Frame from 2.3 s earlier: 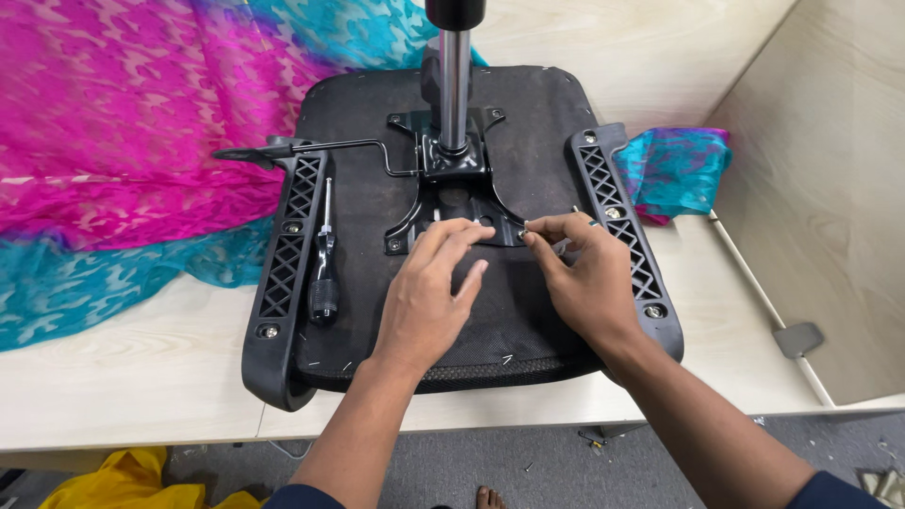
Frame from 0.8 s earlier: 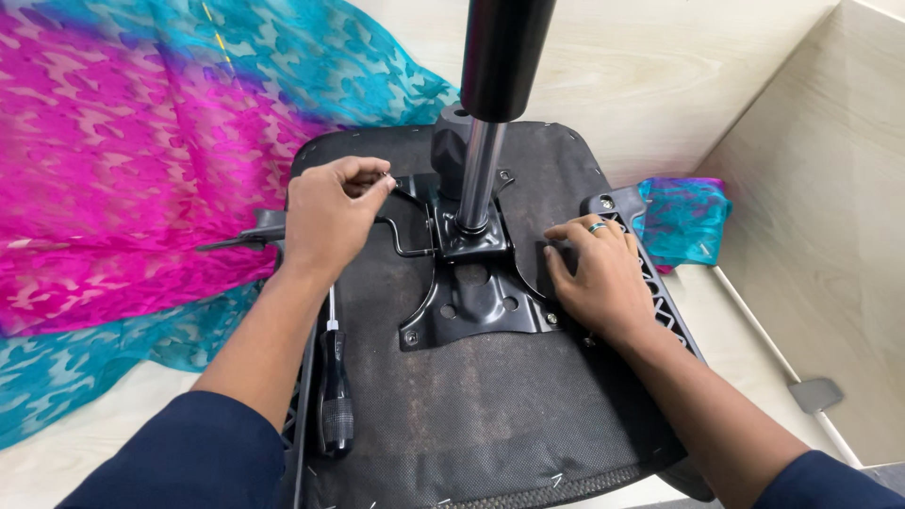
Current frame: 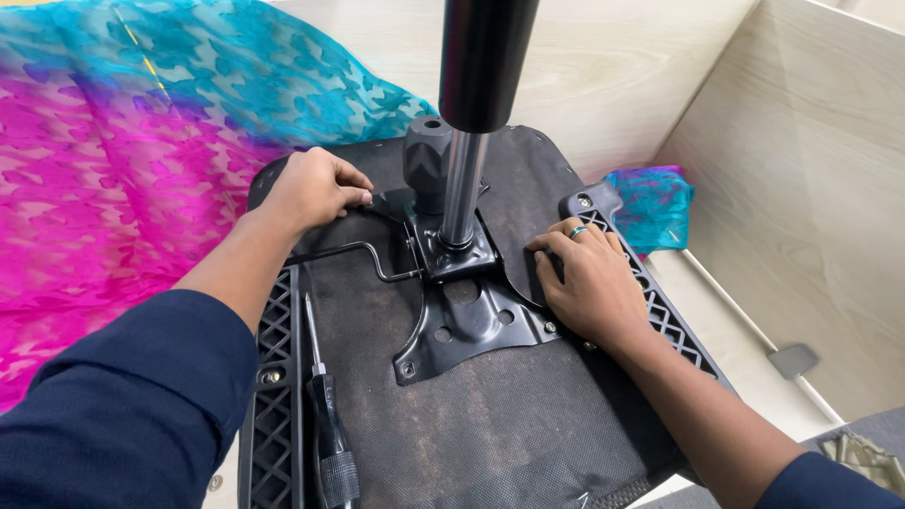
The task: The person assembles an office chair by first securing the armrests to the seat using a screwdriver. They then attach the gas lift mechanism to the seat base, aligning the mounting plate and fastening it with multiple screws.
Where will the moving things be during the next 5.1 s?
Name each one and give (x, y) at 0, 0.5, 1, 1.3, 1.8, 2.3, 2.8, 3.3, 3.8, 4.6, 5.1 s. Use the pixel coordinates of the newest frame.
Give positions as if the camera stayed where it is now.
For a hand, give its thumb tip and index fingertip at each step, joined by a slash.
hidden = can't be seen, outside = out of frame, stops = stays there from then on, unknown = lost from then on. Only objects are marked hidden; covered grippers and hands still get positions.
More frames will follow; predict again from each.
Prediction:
left hand: (366, 200)/(368, 190) (366, 204)/(375, 189) (360, 203)/(375, 188) (366, 201)/(372, 188) (369, 201)/(382, 184) (366, 198)/(372, 191) (375, 185)/(357, 197) (364, 202)/(380, 191) (381, 196)/(362, 199) (369, 200)/(372, 188) (375, 202)/(378, 188)

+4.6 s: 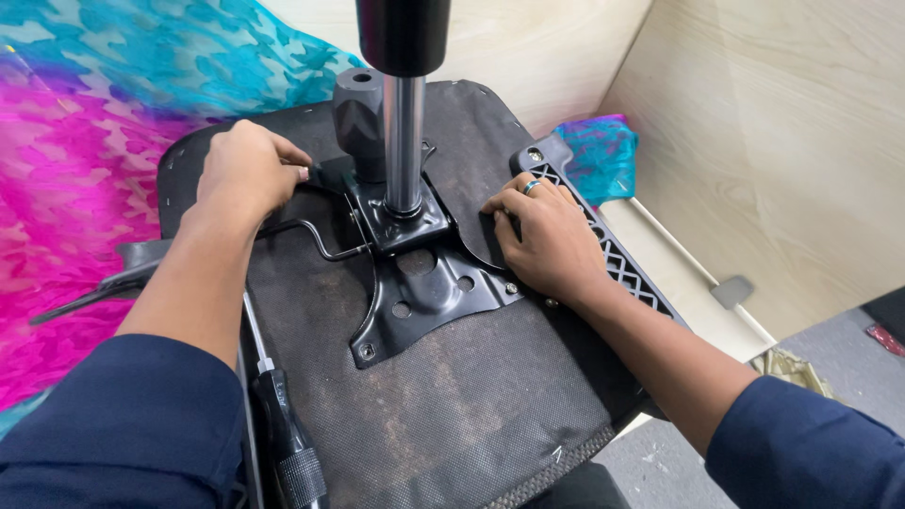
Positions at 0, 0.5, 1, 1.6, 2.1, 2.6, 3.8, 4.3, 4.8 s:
left hand: (304, 175)/(306, 160) (311, 177)/(313, 160) (314, 172)/(307, 160) (300, 178)/(325, 158) (291, 178)/(324, 160) (335, 182)/(325, 164) (319, 167)/(274, 149) (293, 171)/(329, 164) (302, 171)/(319, 146)

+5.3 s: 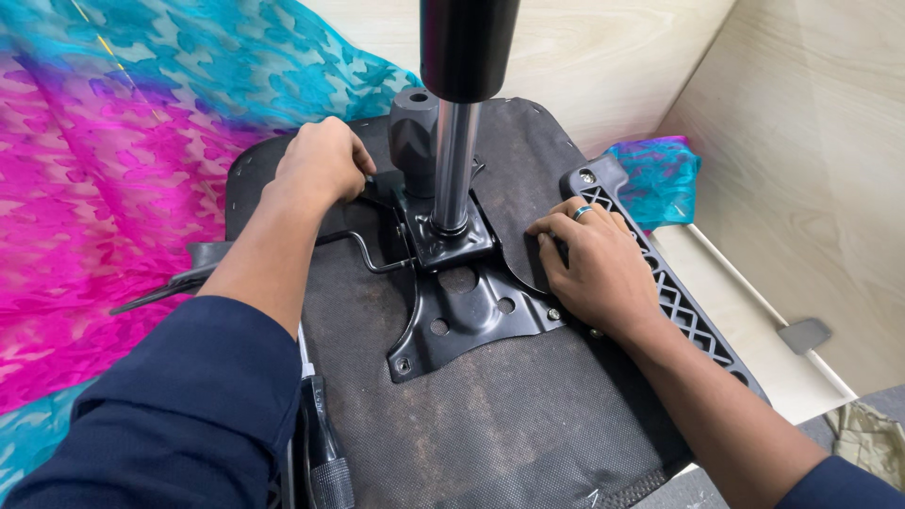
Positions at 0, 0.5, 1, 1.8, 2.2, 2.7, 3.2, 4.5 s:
left hand: (350, 193)/(372, 172) (363, 160)/(366, 125) (321, 77)/(340, 123) (306, 73)/(349, 133) (318, 74)/(362, 118) (372, 173)/(352, 179) (349, 179)/(376, 166) (355, 190)/(360, 174)
right hand: (539, 240)/(533, 234) (542, 238)/(536, 232) (543, 235)/(536, 231) (543, 235)/(536, 232) (542, 236)/(536, 230) (542, 236)/(536, 232) (540, 235)/(534, 232) (567, 206)/(555, 204)

